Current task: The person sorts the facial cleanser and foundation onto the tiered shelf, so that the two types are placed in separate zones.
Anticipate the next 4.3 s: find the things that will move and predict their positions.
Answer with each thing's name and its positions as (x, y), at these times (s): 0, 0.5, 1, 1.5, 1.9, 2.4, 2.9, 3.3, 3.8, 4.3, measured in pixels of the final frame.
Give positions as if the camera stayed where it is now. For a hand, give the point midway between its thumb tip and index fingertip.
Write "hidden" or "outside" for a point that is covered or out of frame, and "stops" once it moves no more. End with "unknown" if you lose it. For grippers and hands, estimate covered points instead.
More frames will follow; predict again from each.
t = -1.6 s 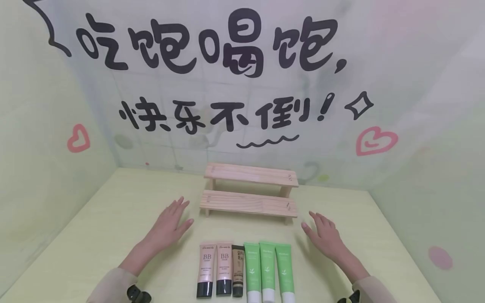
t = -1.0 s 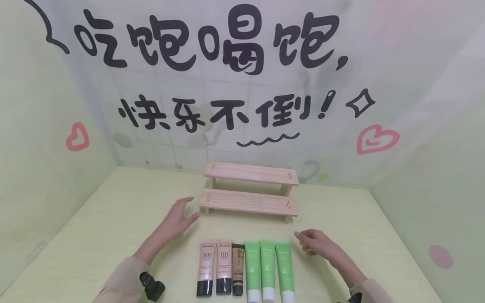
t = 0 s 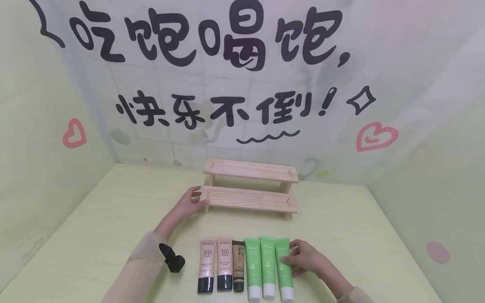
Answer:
green facial cleanser tube: (285, 268) (284, 269) (282, 269) (285, 267) (286, 251) (277, 227) (261, 208) (253, 191) (241, 170) (233, 154)
right hand: (287, 256) (286, 257) (284, 257) (286, 255) (287, 239) (277, 215) (261, 199) (254, 183) (241, 162) (234, 147)

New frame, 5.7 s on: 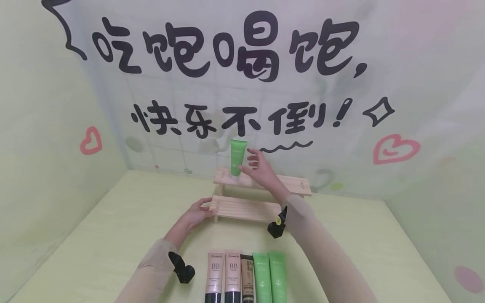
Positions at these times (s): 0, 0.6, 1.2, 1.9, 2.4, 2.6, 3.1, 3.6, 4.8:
green facial cleanser tube: (278, 279) (278, 279) (278, 279) (278, 279) (278, 279) (278, 282) (275, 282) (279, 279) (274, 199)
right hand: (245, 158) (263, 187) (274, 215) (291, 263) (286, 277) (284, 278) (279, 275) (282, 273) (277, 194)

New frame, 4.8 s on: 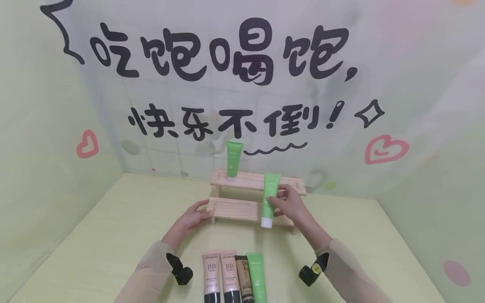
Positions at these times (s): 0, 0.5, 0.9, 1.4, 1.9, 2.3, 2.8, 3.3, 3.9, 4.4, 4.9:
green facial cleanser tube: (270, 199) (265, 178) (265, 167) stops
right hand: (273, 194) (268, 173) (269, 163) (268, 160) (268, 161) (268, 162) (270, 168) (274, 183) (276, 208) (266, 236) (266, 260)

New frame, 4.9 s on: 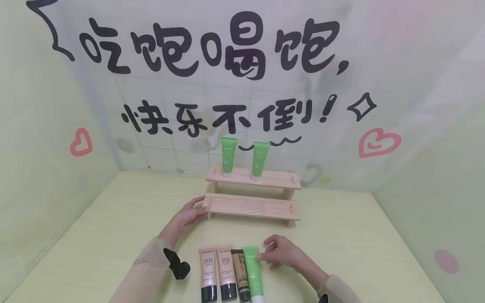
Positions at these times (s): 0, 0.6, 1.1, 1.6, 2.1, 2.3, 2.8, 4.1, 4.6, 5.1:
green facial cleanser tube: (254, 274) (253, 275) (252, 274) (254, 274) (262, 269) (266, 262) (278, 239) (294, 176) (295, 164) (291, 163)
right hand: (261, 253) (256, 266) (252, 267) (254, 269) (261, 260) (266, 253) (278, 229) (300, 170) (301, 159) (296, 158)

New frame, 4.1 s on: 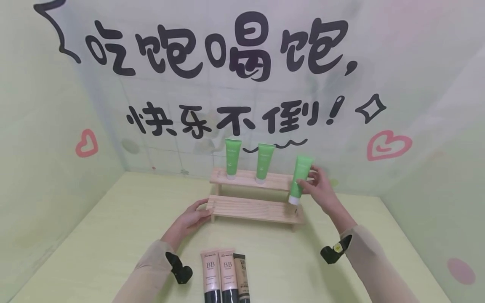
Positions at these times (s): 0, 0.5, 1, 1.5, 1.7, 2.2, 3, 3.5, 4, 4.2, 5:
green facial cleanser tube: (299, 179) (301, 166) (297, 165) stops
small brown foundation tube: (242, 279) (242, 279) (242, 279) (242, 279) (242, 279) (242, 279) (242, 279) (242, 279) (238, 279) (237, 279) (241, 261)
right hand: (306, 173) (307, 162) (301, 161) (300, 163) (301, 167) (301, 182) (263, 227) (245, 266) (238, 272) (236, 280) (241, 260)

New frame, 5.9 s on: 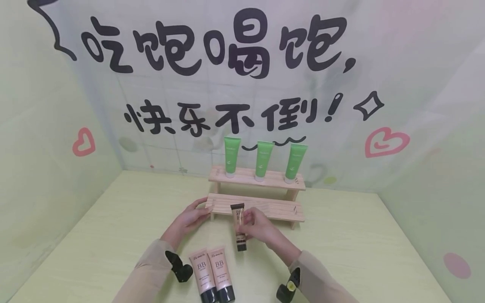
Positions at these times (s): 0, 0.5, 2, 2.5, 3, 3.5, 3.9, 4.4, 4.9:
small brown foundation tube: (239, 227) (238, 214) (228, 192) stops
pink BB cream tube: (221, 274) (221, 274) (221, 274) (221, 274) (221, 274) (218, 276) (217, 277) (230, 268) (250, 228)
right hand: (240, 224) (238, 210) (228, 191) (229, 194) (227, 243) (219, 270) (216, 268) (228, 266) (249, 224)

